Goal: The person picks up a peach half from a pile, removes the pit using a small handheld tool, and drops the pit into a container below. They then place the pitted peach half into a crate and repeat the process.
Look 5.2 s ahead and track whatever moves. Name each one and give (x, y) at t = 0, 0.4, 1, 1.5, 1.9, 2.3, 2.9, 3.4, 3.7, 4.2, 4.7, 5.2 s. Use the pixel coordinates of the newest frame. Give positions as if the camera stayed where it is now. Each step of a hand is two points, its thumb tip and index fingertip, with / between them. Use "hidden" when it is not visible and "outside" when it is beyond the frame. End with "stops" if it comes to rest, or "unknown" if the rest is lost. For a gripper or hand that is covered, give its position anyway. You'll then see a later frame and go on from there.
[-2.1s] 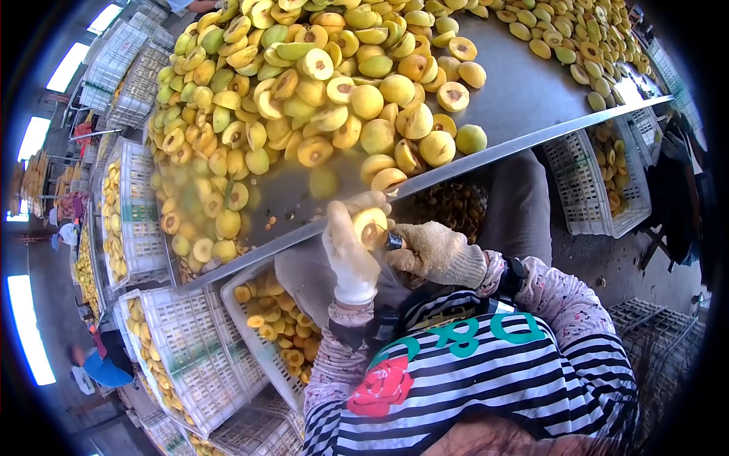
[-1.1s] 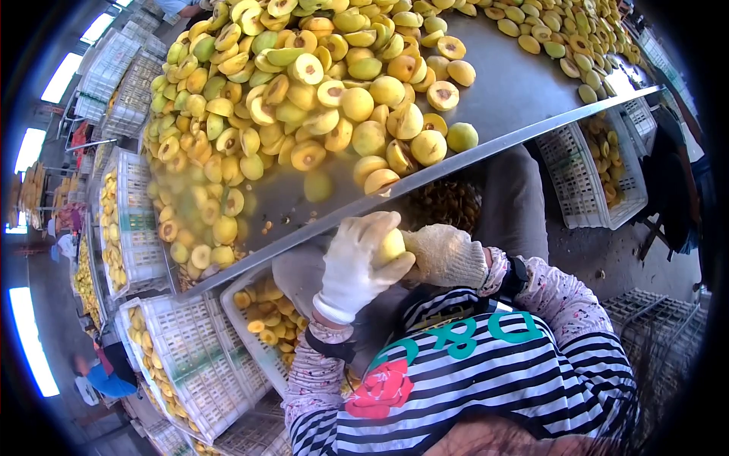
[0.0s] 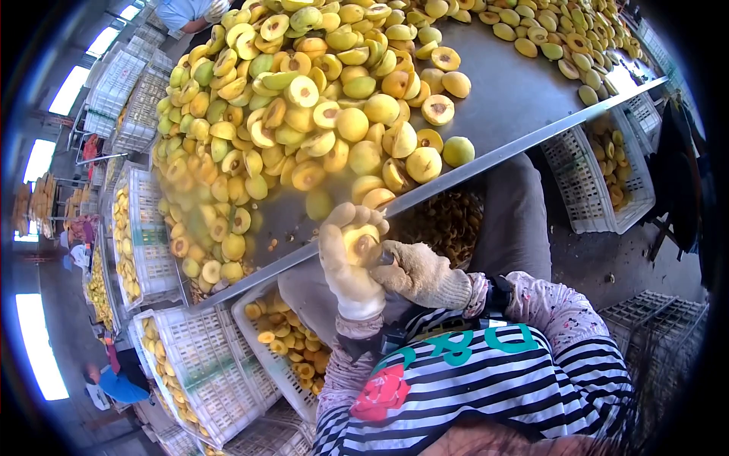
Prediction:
metal loop pitting tool: (380, 254) (381, 253) (377, 262) (377, 270) (368, 281) (384, 237) (396, 229) (416, 233) (374, 256) (372, 268) (395, 265) (386, 240)
yellow peach half: (360, 243) (363, 236) (356, 245) (357, 259) (347, 257) (319, 292) hidden hidden hidden hidden hidden hidden
yellow peach half: (308, 174) (308, 174) (308, 174) (308, 174) (308, 174) (308, 174) (308, 174) (332, 214) (354, 249) (354, 252) (360, 250) hidden
left hand: (325, 230)/(348, 212) (339, 236)/(361, 212) (326, 233)/(336, 201) (350, 239)/(373, 222) (333, 235)/(361, 222) (292, 276)/(300, 239) (268, 311)/(268, 303) (333, 198)/(325, 185) (321, 240)/(355, 217) (333, 235)/(364, 239) (335, 226)/(371, 226) (273, 234)/(272, 226)
right hand: (371, 273)/(374, 260) (370, 274)/(363, 267) (366, 279)/(367, 274) (364, 288)/(370, 278) (382, 273)/(393, 310) (386, 258)/(397, 279) (396, 245)/(404, 268) (415, 254)/(427, 270) (370, 276)/(372, 274) (362, 285)/(368, 287) (411, 248)/(426, 291) (390, 247)/(400, 279)

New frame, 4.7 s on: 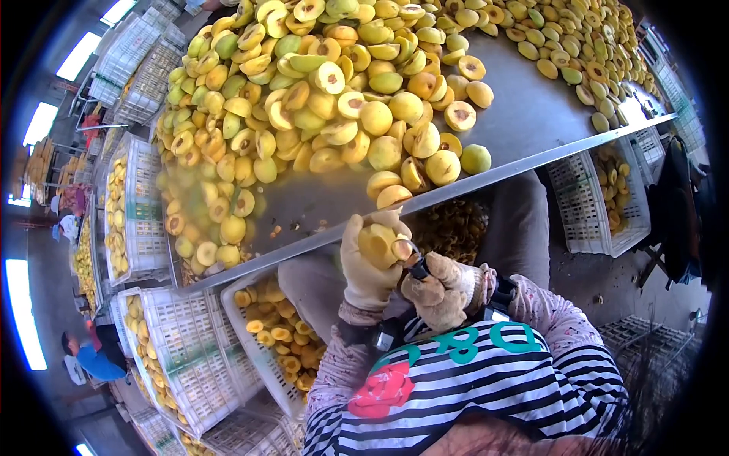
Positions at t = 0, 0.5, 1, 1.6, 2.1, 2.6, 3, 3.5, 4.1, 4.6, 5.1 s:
metal loop pitting tool: (416, 263) (406, 238) (410, 238) (395, 256) (397, 251) (416, 249) (430, 246) (400, 255) (410, 263) (410, 260) (410, 269)
yellow peach half: (327, 160) (327, 160) (361, 217) (371, 256) (376, 247) (393, 244) (391, 240) (387, 245) (409, 245) (410, 242) (415, 255)
left hand: (353, 218)/(390, 222) (288, 219)/(287, 211) (367, 227)/(351, 190) (355, 249)/(373, 233) (349, 233)/(369, 228) (377, 233)/(392, 230) (363, 220)/(383, 213) (348, 228)/(378, 212) (398, 252)/(404, 212) (386, 249)/(398, 212) (415, 237)/(434, 226)
right hand: (434, 247)/(444, 292) (410, 244)/(414, 278) (411, 258)/(422, 279) (381, 274)/(375, 235) (379, 269)/(384, 250) (399, 263)/(397, 236) (416, 269)/(417, 243) (392, 276)/(384, 259) (405, 284)/(391, 281) (399, 285)/(384, 272) (401, 286)/(390, 277)

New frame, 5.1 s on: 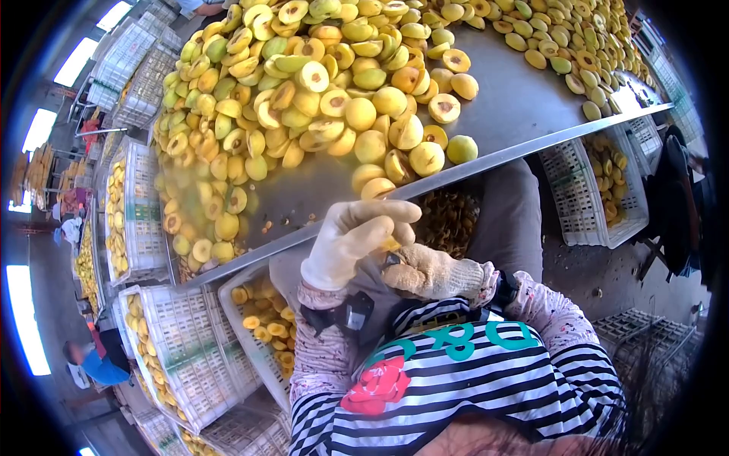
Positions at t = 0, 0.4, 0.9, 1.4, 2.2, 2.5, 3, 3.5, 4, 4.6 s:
metal loop pitting tool: (392, 259) (387, 275) (381, 236) (421, 212) (381, 237) (377, 240) (388, 246) (391, 255) (371, 255) (393, 269)
yellow peach half: (388, 242) (373, 243) hidden hidden hidden hidden hidden hidden hidden hidden
yellow peach half: (342, 141) (342, 141) (342, 141) (342, 141) (364, 226) (350, 238) (371, 228) (379, 236) (383, 240) (389, 245)
left hand: (388, 224)/(409, 213) (346, 199)/(377, 199) (250, 288)/(244, 281) (370, 175)/(359, 158) (336, 212)/(367, 200) (318, 218)/(342, 205) (350, 201)/(370, 189) (374, 220)/(396, 211) (354, 226)/(370, 208) (386, 231)/(420, 228)
right hand: (382, 275)/(374, 267) (398, 286)/(414, 303) (384, 256)/(377, 248) (427, 230)/(421, 223) (375, 253)/(377, 247) (378, 251)/(385, 276) (378, 256)/(391, 278) (380, 277)/(378, 277) (361, 267)/(364, 267) (402, 268)/(412, 294)

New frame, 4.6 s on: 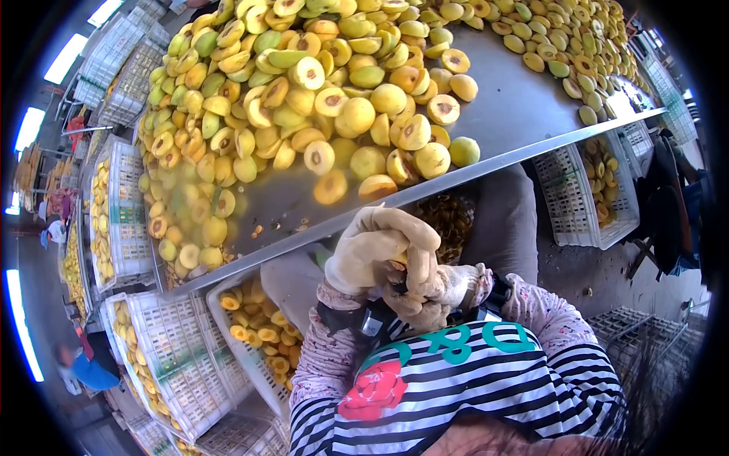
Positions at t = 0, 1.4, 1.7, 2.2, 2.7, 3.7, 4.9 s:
metal loop pitting tool: (398, 280) (422, 253) (382, 245) (380, 240) (393, 235) (410, 236) hidden
yellow peach half: (398, 259) (279, 292) hidden hidden hidden hidden hidden
golden peach half: (330, 187) (330, 187) (330, 187) (345, 211) (374, 226) (395, 225) (403, 229)
left hand: (395, 244)/(432, 241) (273, 276)/(272, 266) (267, 257)/(259, 240) (346, 205)/(342, 183) (344, 196)/(369, 195) (362, 192)/(385, 188) (399, 196)/(415, 193)
right hand: (408, 280)/(417, 306) (420, 279)/(423, 267) (378, 272)/(378, 256) (377, 261)/(375, 253) (386, 252)/(390, 246) (405, 254)/(403, 251) (401, 265)/(409, 289)

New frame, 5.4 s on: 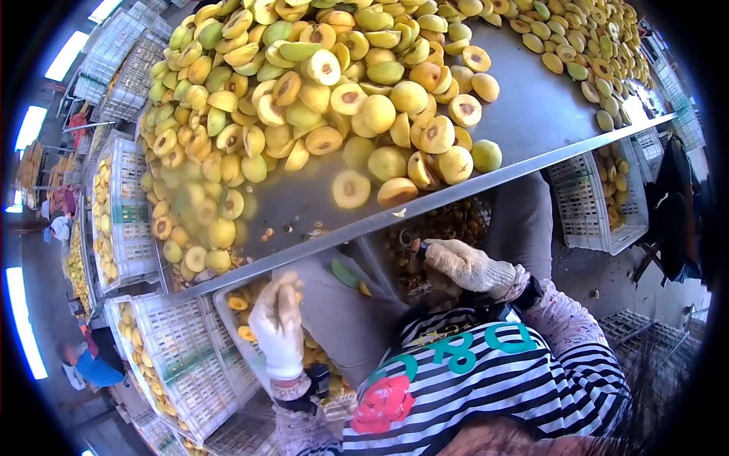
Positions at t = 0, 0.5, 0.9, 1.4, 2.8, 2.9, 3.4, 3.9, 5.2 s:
metal loop pitting tool: (417, 245) (438, 235) (421, 252) (429, 261) (428, 279) (443, 282) (434, 247) (432, 252) (419, 264)
pale yellow peach half: (351, 189) (360, 184) (398, 246) (420, 258) (414, 245) (386, 250) hidden hidden hidden
orange peach half: (396, 193) (396, 193) (396, 193) (396, 193) (396, 193) (396, 193) (396, 193) (404, 242) (414, 254)
left hand: (285, 286)/(289, 272) (370, 186)/(351, 176) (358, 218)/(394, 207) (402, 212)/(429, 227) (398, 211)/(421, 192) (359, 224)/(378, 200) (378, 208)/(364, 193) (384, 216)/(401, 207) (382, 231)/(407, 212)
right hand: (429, 246)/(428, 273) (439, 256)/(428, 247) (422, 279)/(419, 261) (428, 280)/(432, 254) (448, 279)/(451, 311) (452, 274)/(458, 307) (443, 258)/(450, 286) (433, 276)/(426, 283) (409, 289)/(403, 272)

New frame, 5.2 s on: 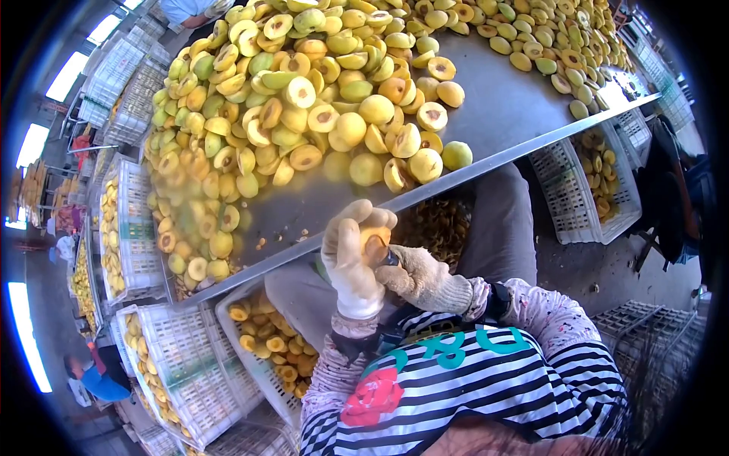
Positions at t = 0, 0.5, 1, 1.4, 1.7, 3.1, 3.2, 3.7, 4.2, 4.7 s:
metal loop pitting tool: (386, 255) (374, 279) (397, 229) (428, 221) (432, 226) (374, 259) (369, 266) (403, 289) (386, 252) (388, 250)
orange peach half: (375, 243) (366, 258) (298, 282) hidden hidden hidden hidden hidden hidden hidden
greenish-yellow peach half: (337, 166) (337, 166) (337, 166) (329, 174) (323, 178) (352, 246) (357, 250) (376, 234) (368, 243) hidden
left hand: (343, 223)/(364, 206) (344, 228)/(376, 226) (287, 264)/(296, 250) (345, 180)/(342, 153) (333, 189)/(327, 172) (324, 234)/(353, 211) (328, 232)/(355, 210) (363, 199)/(386, 189) (359, 238)/(361, 214) (259, 299)/(271, 297)
right hand: (376, 276)/(374, 265) (377, 283)/(391, 309) (403, 233)/(406, 266) (429, 232)/(431, 263) (432, 241)/(444, 271) (371, 274)/(384, 294) (372, 276)/(386, 299) (407, 304)/(410, 303) (372, 284)/(367, 261) (380, 278)/(385, 274)

